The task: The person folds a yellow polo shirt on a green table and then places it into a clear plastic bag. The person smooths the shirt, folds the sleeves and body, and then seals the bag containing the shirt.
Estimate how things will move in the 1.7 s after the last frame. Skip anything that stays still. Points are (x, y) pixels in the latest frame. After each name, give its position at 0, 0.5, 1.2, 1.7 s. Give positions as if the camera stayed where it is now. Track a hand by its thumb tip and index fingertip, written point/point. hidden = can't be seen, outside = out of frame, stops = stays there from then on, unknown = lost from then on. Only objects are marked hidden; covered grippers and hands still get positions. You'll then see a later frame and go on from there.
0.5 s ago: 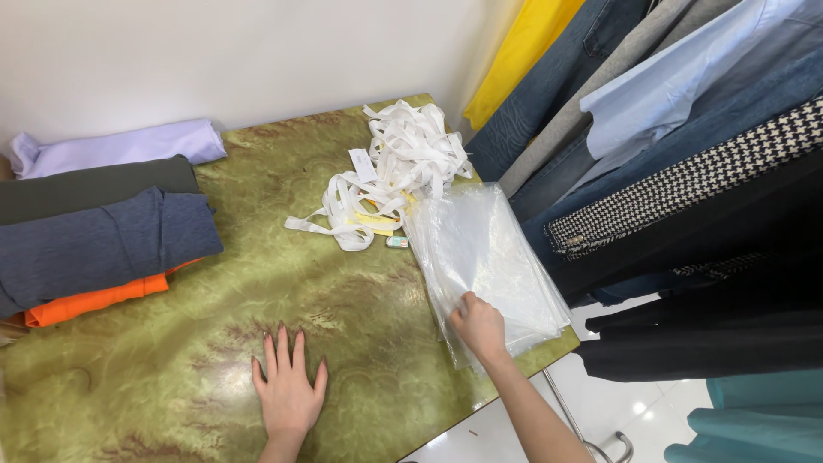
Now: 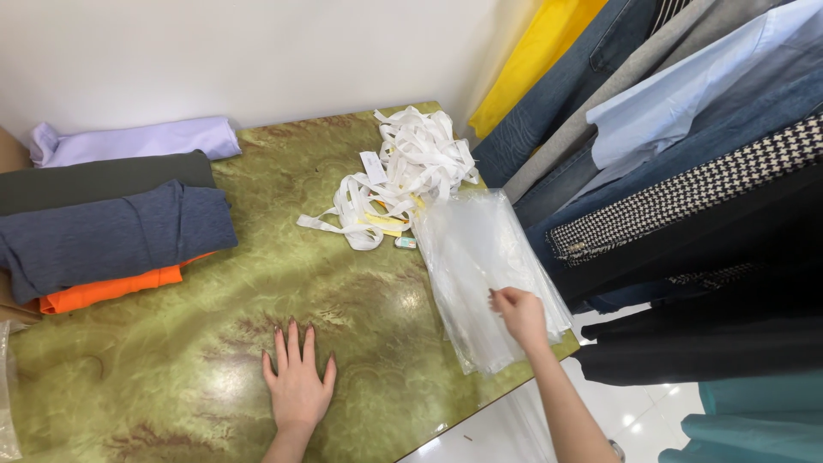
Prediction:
clear plastic bag: (489, 280) (500, 278) (559, 168) (401, 269)
left hand: (332, 358)/(309, 329) (331, 356)/(312, 327) (331, 358)/(314, 328) (311, 338)/(314, 333)
right hand: (494, 292)/(489, 300) (571, 263)/(565, 275) (622, 164)/(634, 195) (352, 297)/(375, 314)

